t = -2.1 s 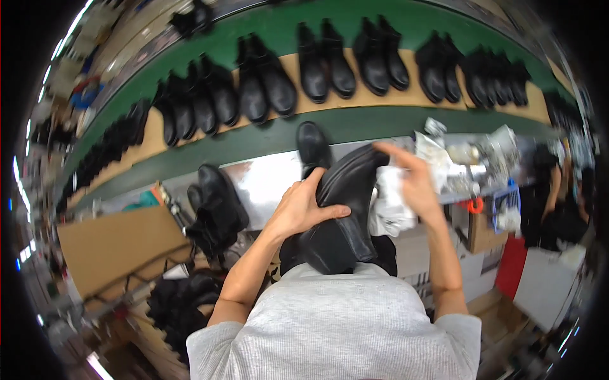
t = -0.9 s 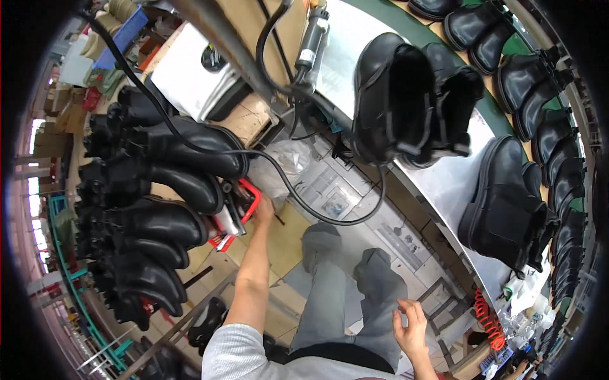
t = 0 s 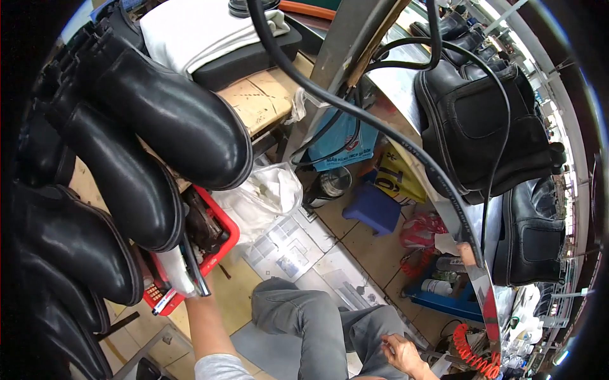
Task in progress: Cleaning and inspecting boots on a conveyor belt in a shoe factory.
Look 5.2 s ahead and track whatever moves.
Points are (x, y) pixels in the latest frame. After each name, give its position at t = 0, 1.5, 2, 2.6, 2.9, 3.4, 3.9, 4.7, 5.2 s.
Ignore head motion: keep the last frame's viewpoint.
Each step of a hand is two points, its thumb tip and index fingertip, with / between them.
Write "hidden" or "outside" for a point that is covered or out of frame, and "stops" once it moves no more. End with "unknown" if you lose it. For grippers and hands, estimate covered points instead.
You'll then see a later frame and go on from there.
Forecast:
white cloth piece: hidden hidden hidden hidden (285, 198) (314, 285) (552, 335) (529, 362) (521, 370)
white cloth piece: hidden hidden hidden hidden hidden hidden (421, 362) hidden (535, 349)
left hand: (249, 194)/(242, 185) (255, 232)/(253, 214) (263, 251)/(262, 243) (260, 254)/(256, 239) (258, 257)/(251, 239) (285, 279)/(297, 279) (418, 323)/(399, 327) (571, 316)/(571, 314) unknown
right hand: (384, 350)/(383, 341) (263, 211)/(260, 207) (226, 200)/(224, 189) (238, 215)/(240, 212) (307, 202)/(300, 198) (352, 320)/(336, 309) unknown

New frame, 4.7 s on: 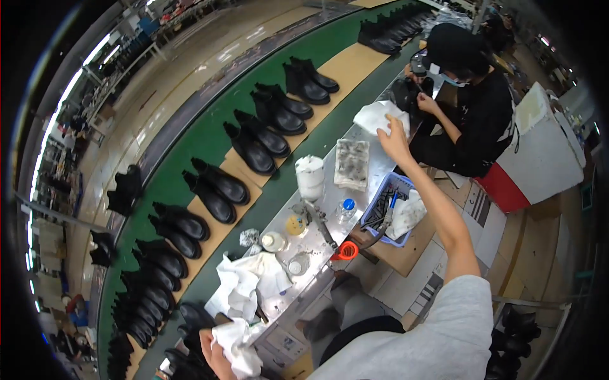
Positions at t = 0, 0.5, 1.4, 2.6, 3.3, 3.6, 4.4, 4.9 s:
black leather ankle boot: (203, 349) (203, 349) (203, 349) (203, 349) (184, 343) (165, 320) (164, 338) (174, 344)
black leather ankle boot: (196, 325) (196, 325) (196, 325) (196, 325) (201, 322) (172, 310) (191, 322) (193, 318)
white cloth piece: (381, 118) (392, 136) (392, 136) hidden hidden hidden hidden hidden
white cloth piece: (238, 348) (274, 310) (273, 375) (226, 283) stops
left hand: (219, 340)/(218, 340) outside outside (226, 368)/(229, 360) (172, 346)/(180, 339) (163, 333)/(173, 323) (172, 351)/(153, 335) (174, 358)/(167, 342)
right hand: (379, 132)/(386, 119) (275, 316)/(260, 296) (269, 375)/(265, 369) (229, 335)/(232, 330) (206, 315)/(203, 319) (178, 308)/(183, 314) (182, 313)/(174, 315) (218, 327)/(223, 321)

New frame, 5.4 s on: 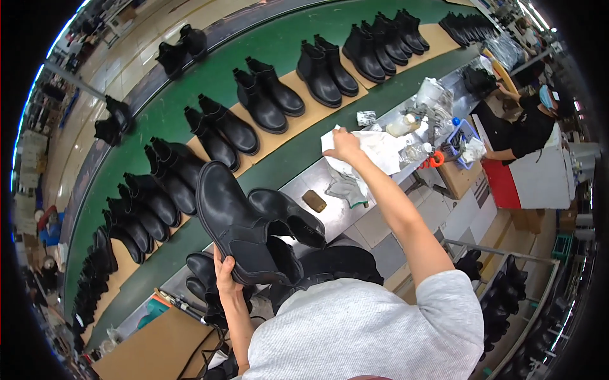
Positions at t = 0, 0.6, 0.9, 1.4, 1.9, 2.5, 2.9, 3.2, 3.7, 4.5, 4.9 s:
black leather ankle boot: (243, 230) (274, 203) (312, 166) (306, 164) (337, 187) (324, 184) (315, 189) (310, 201) (309, 223) (244, 243) (253, 237)
white wiping cloth: (379, 152) (374, 152) (372, 151) (366, 151) (414, 125) (390, 146) (414, 118) (354, 155) (298, 185) (373, 123) (382, 134)
small bottle of cream-colored liquid: (402, 126) (402, 126) (402, 126) (402, 126) (403, 125) (405, 114) (399, 122) (405, 121) stops
left hand: (233, 260)/(229, 230) (266, 232)/(266, 198) (295, 175)/(333, 169) (292, 167)/(325, 174) (322, 199)/(332, 188) (316, 192)/(309, 188) (306, 198)/(298, 193) (313, 218)/(297, 205) (310, 236)/(298, 221) (243, 253)/(233, 248) (248, 242)/(246, 243)
right hand: (330, 149)/(340, 133) (386, 131)/(384, 128) (361, 124)/(361, 117) (371, 173)/(370, 166) (409, 126)/(419, 122) (405, 124)/(397, 118) (405, 118)/(414, 111) (355, 149)/(350, 146) (313, 194)/(299, 193) (384, 131)/(376, 118) (301, 200)/(300, 183)

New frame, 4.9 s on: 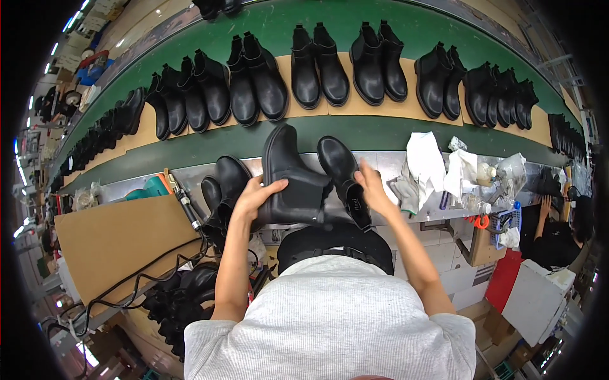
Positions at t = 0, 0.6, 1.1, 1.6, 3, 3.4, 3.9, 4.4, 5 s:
black leather ankle boot: (293, 180) (298, 129) (304, 180) (302, 180) (281, 187) (288, 206) (347, 214) (433, 197) (433, 168)
black leather ankle boot: (344, 180) (341, 129) (334, 175) (343, 173) (362, 181) (344, 182) (429, 201) (514, 223) (514, 223)
spray gun with white cup: (510, 179) (510, 179) (510, 179) (510, 179) (510, 179) (510, 179) (510, 179) (497, 171) (535, 186)
left hand: (287, 183)/(282, 182) (279, 140)/(304, 137) (296, 166)/(282, 168) (302, 163)/(291, 157) (267, 148)/(285, 148) (281, 171)/(287, 157) (359, 223)/(361, 151) (446, 194)/(437, 156) (454, 165)/(440, 144)
right hand: (356, 175)/(363, 160) (354, 126)/(334, 131) (339, 156)/(351, 149) (340, 161)/(359, 135) (362, 155)/(354, 138) (332, 162)/(339, 141) (375, 201)/(390, 177) (482, 184)/(480, 183) (515, 203)/(511, 198)

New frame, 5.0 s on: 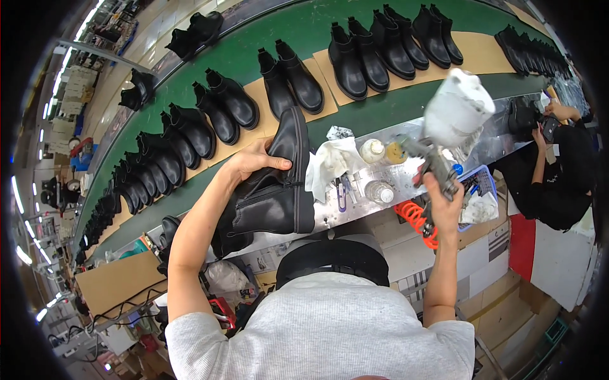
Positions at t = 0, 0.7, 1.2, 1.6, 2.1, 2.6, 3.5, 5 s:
black leather ankle boot: (276, 180) (277, 179) (281, 178) (282, 176) (283, 176) (285, 172) (293, 166) (198, 231)
spray gun with white cup: (445, 138) (377, 143) (371, 141) (376, 136) (376, 133) (385, 148) (435, 112) (426, 133)
left hand: (292, 169)/(291, 149) (290, 168)/(292, 149) (293, 172)/(297, 149) (294, 173)/(299, 149) (296, 176)/(304, 144) (297, 162)/(298, 146) (300, 156)/(298, 138) (202, 216)/(191, 205)
right hand: (426, 176)/(422, 170) (368, 203)/(373, 174) (366, 203)/(372, 171) (366, 198)/(373, 168) (367, 191)/(374, 162) (370, 204)/(375, 176) (416, 152)/(421, 149) (338, 174)/(336, 163)

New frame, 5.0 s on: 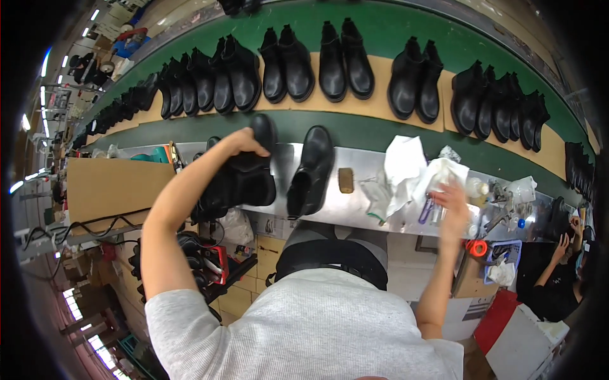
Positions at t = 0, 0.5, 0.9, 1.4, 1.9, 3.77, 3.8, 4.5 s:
black leather ankle boot: (252, 166) (274, 159) (257, 158) (204, 106) (125, 71) hidden hidden hidden
black leather ankle boot: (310, 171) (305, 169) (272, 165) (174, 120) (140, 66) hidden hidden hidden
small brown rubber block: (346, 180) (346, 180) (346, 180) (346, 180) (346, 180) (346, 173) (347, 173) (301, 159)
black leather ankle boot: (175, 87) (175, 87) (175, 87) (175, 87) (175, 87) (175, 87) (175, 87) (266, 162)
left hand: (270, 154)/(256, 135) (287, 191)/(279, 177) (244, 167)/(253, 158) (163, 118)/(165, 108) (133, 79)/(134, 72) (256, 152)/(250, 142) (261, 156)/(255, 144) (272, 163)/(281, 156)
right hand: (455, 197)/(452, 186) (307, 199)/(325, 169) (334, 188)/(348, 169) (342, 184)/(346, 175) (324, 209)/(337, 178) (342, 185)/(353, 170) (343, 184)/(352, 170) (305, 172)/(299, 160)

